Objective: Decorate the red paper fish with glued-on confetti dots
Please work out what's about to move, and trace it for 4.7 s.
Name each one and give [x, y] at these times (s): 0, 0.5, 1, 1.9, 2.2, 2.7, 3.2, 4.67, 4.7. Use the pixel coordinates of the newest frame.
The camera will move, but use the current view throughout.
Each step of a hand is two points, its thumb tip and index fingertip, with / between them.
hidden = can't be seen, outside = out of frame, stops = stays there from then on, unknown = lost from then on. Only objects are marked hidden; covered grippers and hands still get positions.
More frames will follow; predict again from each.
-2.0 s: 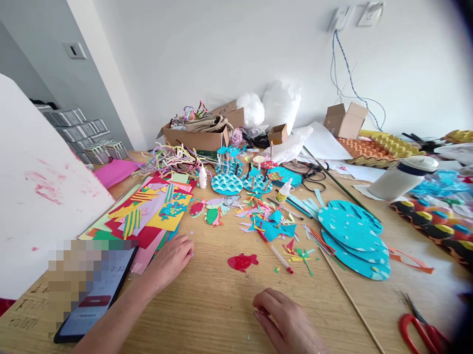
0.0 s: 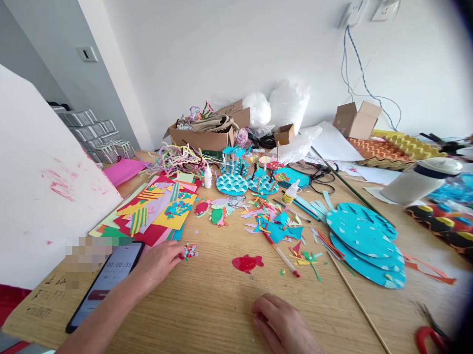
green confetti dot: hidden hidden hidden hidden hidden [206, 258] [217, 261] [232, 258] [232, 258]
left hand: [179, 257]/[184, 261] [180, 258]/[186, 262] [182, 256]/[185, 265] [181, 259]/[186, 263] [184, 259]/[190, 265] [206, 257]/[204, 257] [218, 259]/[216, 263] [230, 257]/[229, 260] [230, 258]/[229, 260]
right hand: [261, 317]/[255, 325] [260, 320]/[255, 328] [259, 323]/[255, 330] [259, 324]/[253, 331] [260, 325]/[254, 331] [224, 276]/[224, 280] [214, 259]/[218, 267] [232, 257]/[232, 269] [233, 256]/[232, 268]

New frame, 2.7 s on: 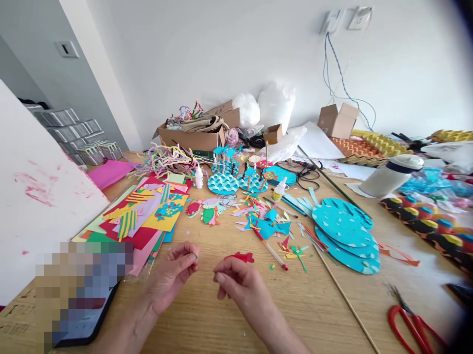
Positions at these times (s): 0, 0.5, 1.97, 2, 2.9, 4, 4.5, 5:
green confetti dot: [197, 258] [208, 260] [222, 256] [223, 256] [224, 264] [235, 265] [237, 266] [248, 264]
left hand: [197, 256]/[194, 257] [208, 258]/[206, 262] [220, 256]/[219, 258] [220, 256]/[220, 258] [223, 264]/[222, 271] [234, 265]/[234, 272] [235, 266]/[237, 272] [228, 265]/[233, 269]
right hand: [214, 275]/[215, 279] [204, 258]/[209, 266] [222, 255]/[222, 266] [223, 254]/[222, 266] [229, 269]/[226, 276] [241, 269]/[237, 270] [243, 273]/[241, 276] [254, 267]/[250, 270]

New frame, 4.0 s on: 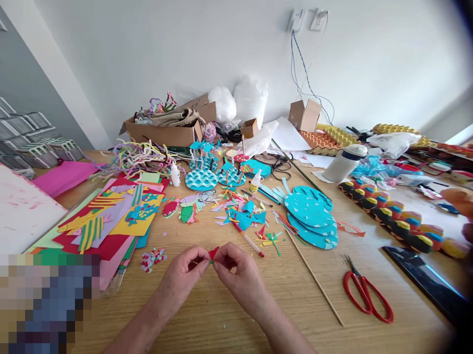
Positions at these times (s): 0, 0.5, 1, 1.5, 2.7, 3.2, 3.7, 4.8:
green confetti dot: [211, 261] [214, 262] [226, 257] [218, 255] [213, 256] stops
left hand: [211, 261]/[210, 268] [212, 262]/[214, 267] [205, 262]/[211, 265] [195, 270]/[208, 262] [193, 270]/[210, 260] stops
right hand: [218, 264]/[213, 266] [220, 268]/[218, 271] [231, 260]/[227, 263] [220, 253]/[218, 256] [215, 253]/[215, 252] [218, 250]/[216, 252] [216, 253]/[214, 258] [216, 253]/[213, 257]

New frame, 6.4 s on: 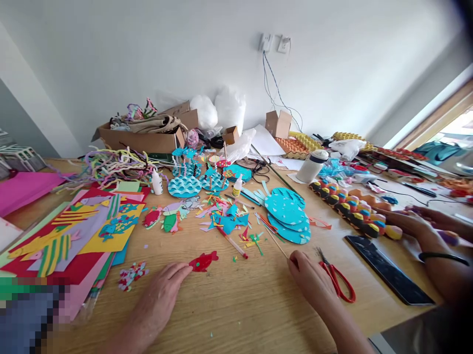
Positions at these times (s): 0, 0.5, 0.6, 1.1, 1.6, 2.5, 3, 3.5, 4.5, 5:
long wooden skewer: [291, 264] [232, 292] [224, 295] [263, 268] [211, 240] [207, 245] [206, 244] [209, 243] stops
left hand: [173, 281]/[193, 268] [215, 274]/[221, 268] [215, 271]/[218, 271] [204, 276]/[210, 275] [172, 289]/[194, 271] [176, 287]/[195, 271] stops
right hand: [291, 259]/[291, 268] [229, 288]/[235, 298] [224, 287]/[228, 300] [230, 259]/[222, 260] [204, 249]/[201, 258] [200, 255]/[197, 263] stops

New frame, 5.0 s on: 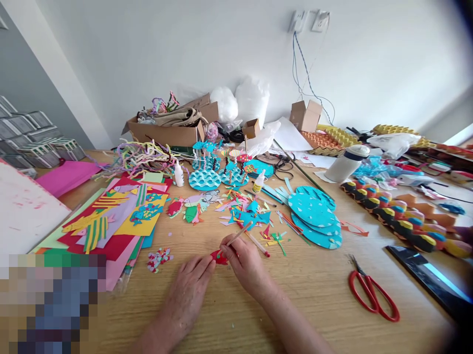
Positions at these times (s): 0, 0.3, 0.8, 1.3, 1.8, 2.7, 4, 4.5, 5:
long wooden skewer: [236, 237] [235, 237] [237, 236] [237, 237] [278, 236] [275, 245] stops
left hand: [196, 275]/[214, 263] [199, 275]/[215, 264] [198, 274]/[215, 264] [197, 275]/[215, 264] [195, 278]/[212, 265] [149, 275]/[162, 269] [153, 258]/[157, 263] [158, 254]/[160, 258] [155, 263]/[162, 265]
right hand: [223, 246]/[221, 254] [222, 246]/[221, 253] [225, 246]/[223, 253] [225, 245]/[223, 253] [245, 240]/[240, 244] [250, 245]/[247, 253] [253, 247]/[252, 257] stops

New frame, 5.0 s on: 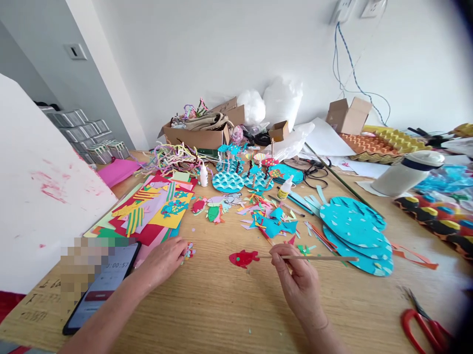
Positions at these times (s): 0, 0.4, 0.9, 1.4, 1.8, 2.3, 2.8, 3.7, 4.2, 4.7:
long wooden skewer: [305, 258] [305, 258] [307, 259] [306, 258] [310, 260] [291, 232] [247, 244] [246, 244] [247, 249] [259, 240]
small confetti dot: hidden hidden hidden hidden [187, 247] [196, 238] [230, 249] [236, 249] [238, 254] [238, 259]
left hand: [180, 254]/[185, 257] [182, 246]/[184, 251] [181, 259]/[191, 255] [182, 253]/[191, 250] [187, 248]/[186, 252] [198, 238]/[196, 237] [231, 251]/[228, 248] [235, 249]/[233, 256] [234, 252]/[238, 260] [233, 258]/[236, 265]
right hand: [275, 254]/[273, 264] [275, 254]/[274, 264] [276, 255]/[274, 264] [276, 255]/[274, 263] [278, 256]/[275, 262] [272, 242]/[266, 246] [238, 248]/[237, 252] [241, 253]/[239, 256] [243, 259]/[244, 263] [252, 247]/[254, 253]

